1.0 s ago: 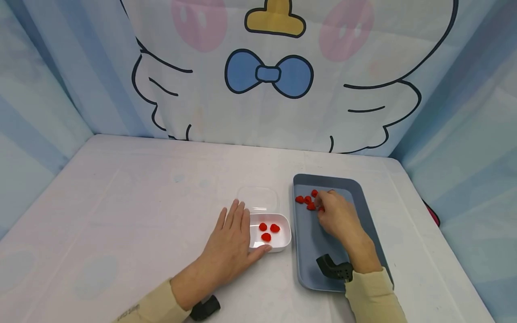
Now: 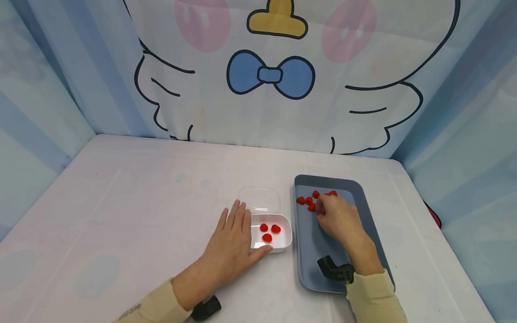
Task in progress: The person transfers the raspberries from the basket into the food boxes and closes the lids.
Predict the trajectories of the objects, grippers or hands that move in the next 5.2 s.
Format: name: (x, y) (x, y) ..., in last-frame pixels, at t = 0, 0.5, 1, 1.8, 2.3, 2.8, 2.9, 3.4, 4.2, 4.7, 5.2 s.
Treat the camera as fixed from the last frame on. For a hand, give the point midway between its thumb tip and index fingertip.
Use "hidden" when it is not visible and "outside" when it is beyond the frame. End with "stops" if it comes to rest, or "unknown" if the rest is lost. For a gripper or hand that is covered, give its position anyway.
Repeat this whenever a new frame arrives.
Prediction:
red raspberry: hidden (324, 211) (324, 210) (322, 209) (322, 209) (321, 209) (320, 208) (315, 204) (294, 212) (283, 222) (276, 242)
right hand: (319, 213) (319, 211) (319, 211) (317, 211) (313, 211) (313, 211) (313, 210) (309, 206) (287, 216) (277, 226) (278, 229)

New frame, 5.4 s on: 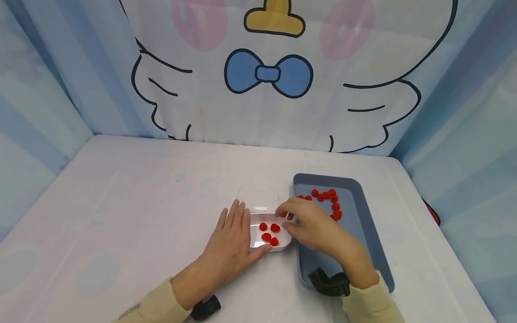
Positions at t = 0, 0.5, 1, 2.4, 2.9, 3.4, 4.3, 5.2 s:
right hand: (281, 221) (296, 208) (307, 203) (333, 205) (332, 207) (330, 209) stops

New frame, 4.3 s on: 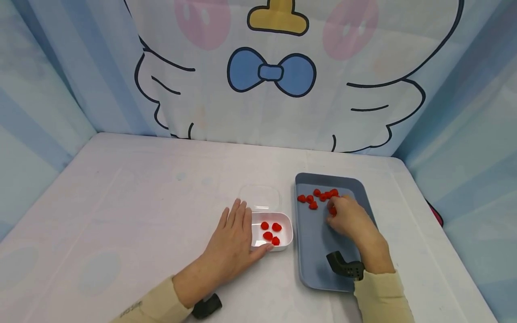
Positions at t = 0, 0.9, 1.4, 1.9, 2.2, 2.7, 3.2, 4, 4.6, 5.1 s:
red raspberry: hidden hidden hidden (337, 208) (337, 207) (330, 204) (323, 204) (311, 203) (293, 210) (279, 216)
right hand: (329, 214) (331, 211) (334, 208) (335, 207) (334, 204) (326, 201) (316, 201) (304, 203) (285, 213) (272, 220)

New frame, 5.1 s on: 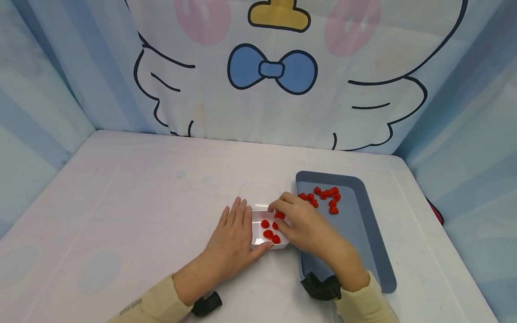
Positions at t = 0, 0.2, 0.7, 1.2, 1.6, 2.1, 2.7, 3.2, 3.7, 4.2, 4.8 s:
red raspberry: (279, 214) (274, 216) (254, 240) stops
right hand: (273, 218) (268, 219) (262, 221) (274, 212) (295, 201) (313, 195) (327, 198) (331, 203) (328, 207) stops

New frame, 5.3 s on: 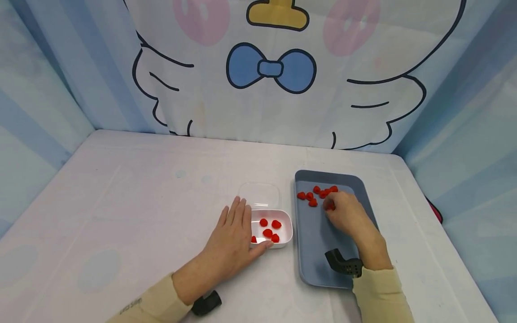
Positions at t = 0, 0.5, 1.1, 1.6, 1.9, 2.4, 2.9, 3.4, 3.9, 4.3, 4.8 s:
red raspberry: (332, 205) (332, 206) (332, 206) hidden hidden hidden (336, 204) (331, 201) (326, 199) (323, 198) (313, 200)
right hand: (325, 208) (326, 210) (327, 210) (332, 212) (333, 213) (337, 212) (334, 208) (326, 201) (321, 197) (317, 197) (307, 200)

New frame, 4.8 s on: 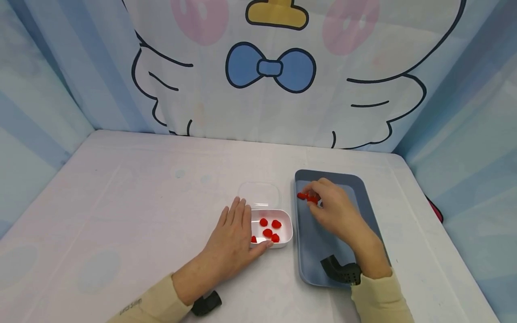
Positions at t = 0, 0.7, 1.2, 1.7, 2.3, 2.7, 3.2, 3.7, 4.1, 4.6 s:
red raspberry: (313, 199) (300, 204) (288, 210) (283, 217) (283, 237) stops
right hand: (307, 200) (292, 207) (282, 214) (277, 221) (292, 206) (306, 197) (319, 193) (322, 197) (322, 201) (320, 205)

